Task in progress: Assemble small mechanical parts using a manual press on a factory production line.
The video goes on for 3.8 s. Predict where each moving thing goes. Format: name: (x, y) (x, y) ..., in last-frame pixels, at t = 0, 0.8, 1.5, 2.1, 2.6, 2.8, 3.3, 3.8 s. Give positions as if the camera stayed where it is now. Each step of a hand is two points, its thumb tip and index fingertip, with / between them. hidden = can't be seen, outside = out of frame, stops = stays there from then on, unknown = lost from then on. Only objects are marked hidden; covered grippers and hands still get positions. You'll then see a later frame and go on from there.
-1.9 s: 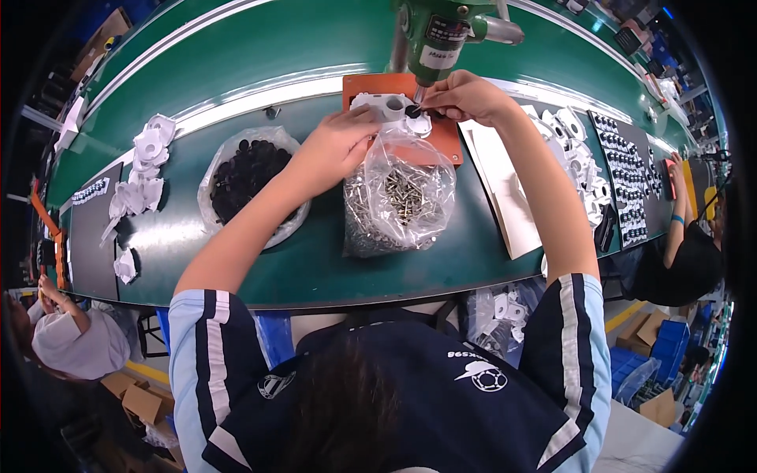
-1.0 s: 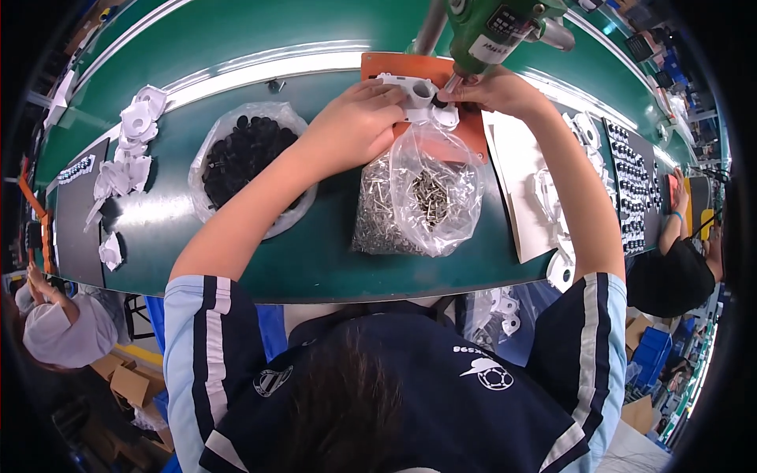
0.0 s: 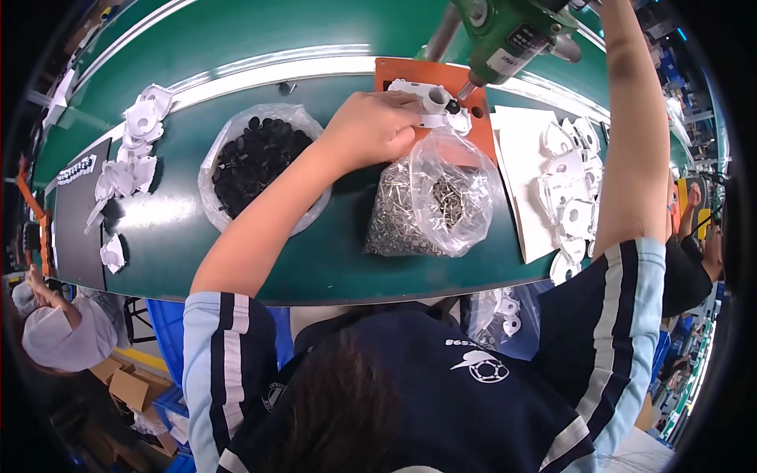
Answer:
white plastic housing assembly: (428, 104) (471, 120) (344, 36) (489, 71) stops
white housing half with tube socket: (112, 253) (112, 253) (112, 253) (118, 222) (470, 329) (480, 327) (493, 297) (464, 117)
white housing half with pegs: (564, 268) (564, 268) (570, 282) (577, 276) (492, 304) (502, 325) (509, 260) (465, 121)
left hand: (429, 125)/(427, 122) (436, 109)/(446, 82) (350, 40)/(340, 21) (113, 210)/(109, 214) (435, 299)/(452, 251) (458, 300)/(471, 261) (438, 298)/(416, 216) (420, 120)/(427, 106)

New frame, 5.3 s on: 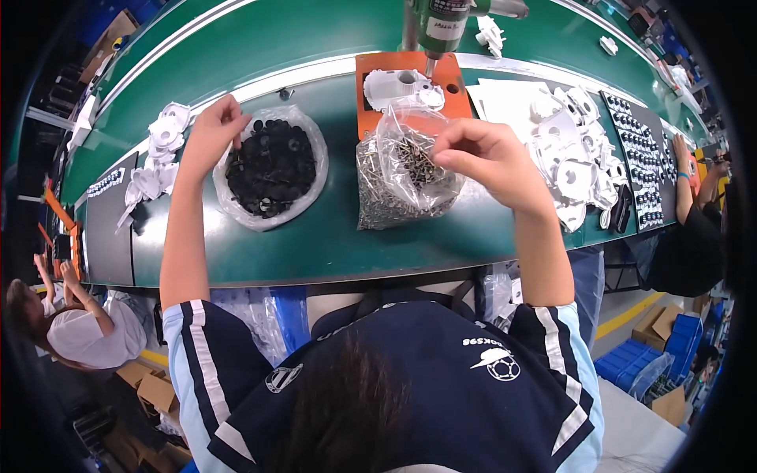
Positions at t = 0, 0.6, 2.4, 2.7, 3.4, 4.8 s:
press lever with red knob: hidden hidden outside (519, 55) outside outside
white housing half with tube socket: (400, 88) (400, 88) (357, 85) (388, 83) (367, 48) (286, 5)
white housing half with pegs: (400, 102) (400, 102) (371, 96) (402, 97) (367, 61) (289, 16)
white housing half with tube socket: hidden hidden (137, 179) (137, 179) (137, 179) (263, 173)
small black round cap: hidden (417, 72) (375, 87) (375, 87) hidden hidden
small metal pin: (431, 158) (482, 121) hidden hidden hidden hidden
left hand: (252, 118)/(236, 126) (412, 63)/(413, 60) (388, 99)/(394, 87) (364, 108)/(362, 101) (371, 57)/(355, 37) (265, 144)/(305, 118)
right hand: (439, 157)/(438, 153) (492, 123)/(485, 120) outside (480, 169)/(507, 165) (577, 123)/(579, 97) (339, 137)/(325, 103)

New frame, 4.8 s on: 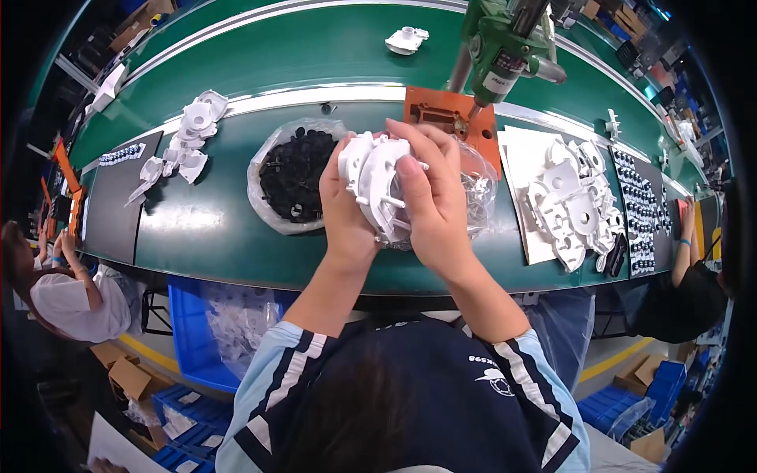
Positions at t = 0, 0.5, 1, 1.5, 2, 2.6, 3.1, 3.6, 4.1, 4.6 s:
white housing half with tube socket: (358, 171) (378, 164) (426, 127) (456, 117) (449, 126) (442, 122) stops
white housing half with pegs: (386, 187) (409, 172) (439, 131) (469, 127) (461, 137) (440, 135) stops
small black round cap: hidden hidden hidden hidden hidden hidden (267, 159) (354, 111) (464, 126) (462, 128)
small metal pin: hidden hidden hidden hidden hidden hidden (451, 188) (492, 164) (525, 151) (471, 125)
left hand: (339, 148)/(375, 134) (341, 164)/(337, 146) (410, 133)/(416, 119) (444, 136)/(446, 131) (439, 140)/(438, 136) (278, 165)/(273, 155) (274, 166)/(272, 160) (345, 107)/(341, 112) (460, 118)/(456, 111) (431, 98)/(434, 98)
right hand: (408, 157)/(396, 126) (423, 158)/(407, 151) (458, 183)/(456, 176) (455, 193)/(456, 183) (451, 196)/(448, 183) (449, 192)/(445, 181) (459, 188)/(460, 181) (499, 172)/(497, 164) (531, 155)/(526, 150) (479, 118)/(473, 100)

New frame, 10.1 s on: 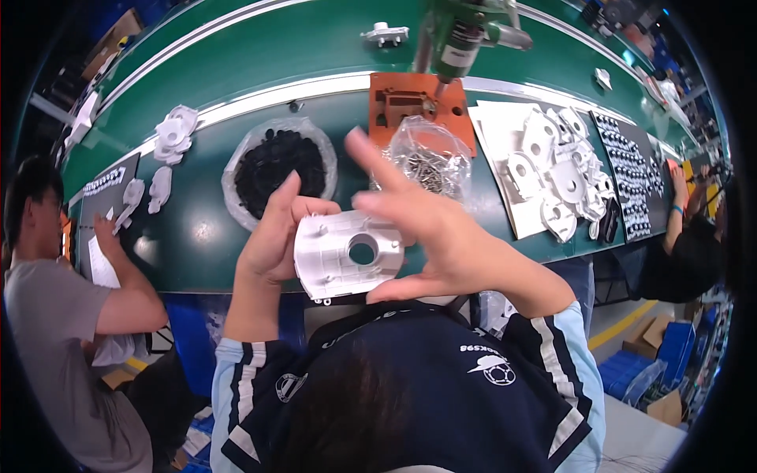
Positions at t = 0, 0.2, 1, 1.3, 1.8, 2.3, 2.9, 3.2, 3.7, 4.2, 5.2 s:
press lever with red knob: (513, 14) (513, 14) (513, 14) (513, 14) (513, 14) (513, 14) (513, 14) (513, 14) (513, 14) (513, 14) (534, 73)
white housing half with tube socket: (331, 266) (362, 214) (417, 108) (406, 108) (408, 106) (408, 106) (408, 106) (408, 106) (414, 105) (416, 103) (398, 99)
white housing half with pegs: (348, 252) (359, 231) (427, 121) (412, 119) (409, 119) (409, 119) (409, 119) (409, 119) (424, 119) (425, 117) (409, 113)
small black round cap: hidden hidden hidden hidden (274, 126) (433, 90) (436, 106) (429, 107) stops
small metal pin: hidden hidden hidden hidden (495, 134) (525, 185) (503, 169) (488, 141) (443, 107) (440, 107) hidden
left hand: (320, 187)/(342, 203) (335, 202)/(337, 200) (402, 123)/(402, 117) (386, 95)/(387, 89) (272, 127)/(261, 123) (428, 85)/(421, 85) (427, 102)/(424, 94) (424, 95)/(416, 89) (394, 125)/(399, 116) (397, 125)/(396, 118) (400, 130)/(408, 116)
right hand: (376, 297)/(339, 202) (401, 222)/(396, 152) (422, 182)/(420, 172) (424, 174)/(420, 165) (504, 134)/(489, 127) (528, 186)/(525, 182) (507, 171)/(509, 169) (490, 145)/(490, 142) (446, 101)/(442, 101) (438, 104)/(442, 103) (559, 189)/(576, 174)

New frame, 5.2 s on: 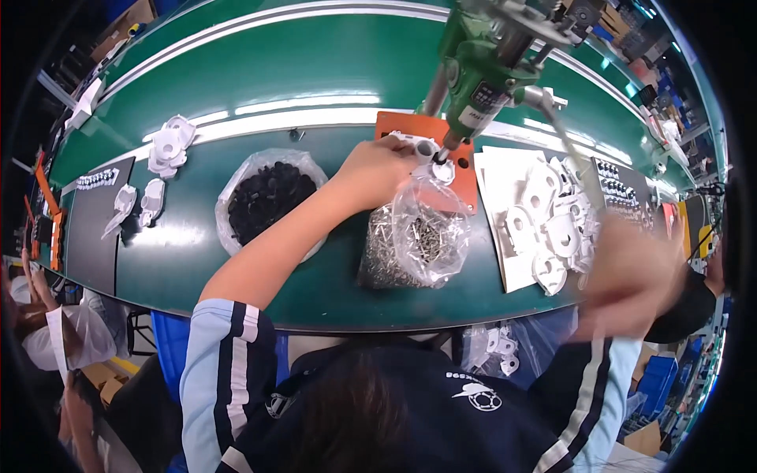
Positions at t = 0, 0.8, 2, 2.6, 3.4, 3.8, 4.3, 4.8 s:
press lever with red knob: (574, 154) hidden (565, 73) stops
white housing half with tube socket: (423, 151) (392, 164) (408, 82) (408, 82) (408, 82) (408, 82) (408, 82) hidden
white housing half with pegs: (433, 170) (386, 179) (406, 94) (406, 94) (406, 94) (406, 94) (406, 94) hidden
white housing half with tube socket: (151, 201) (151, 201) (179, 175) (351, 287) (336, 295) (326, 245) (342, 256) (352, 285)
white housing half with pegs: hidden hidden (508, 223) (405, 289) (384, 297) (371, 283) (386, 309) (379, 296)
left hand: (417, 175)/(428, 161) (418, 152)/(421, 124) (174, 179)/(173, 169) (363, 257)/(379, 262) (342, 255)/(354, 267) (312, 235)/(360, 241) (314, 236)/(348, 235) (339, 258)/(350, 265)
right hand: (567, 270)/(587, 256) (600, 188)/(597, 162) (533, 243)/(524, 219) (438, 273)/(423, 249) (412, 285)/(397, 264) (411, 278)/(399, 245) (385, 300)/(394, 230) (388, 283)/(375, 222)

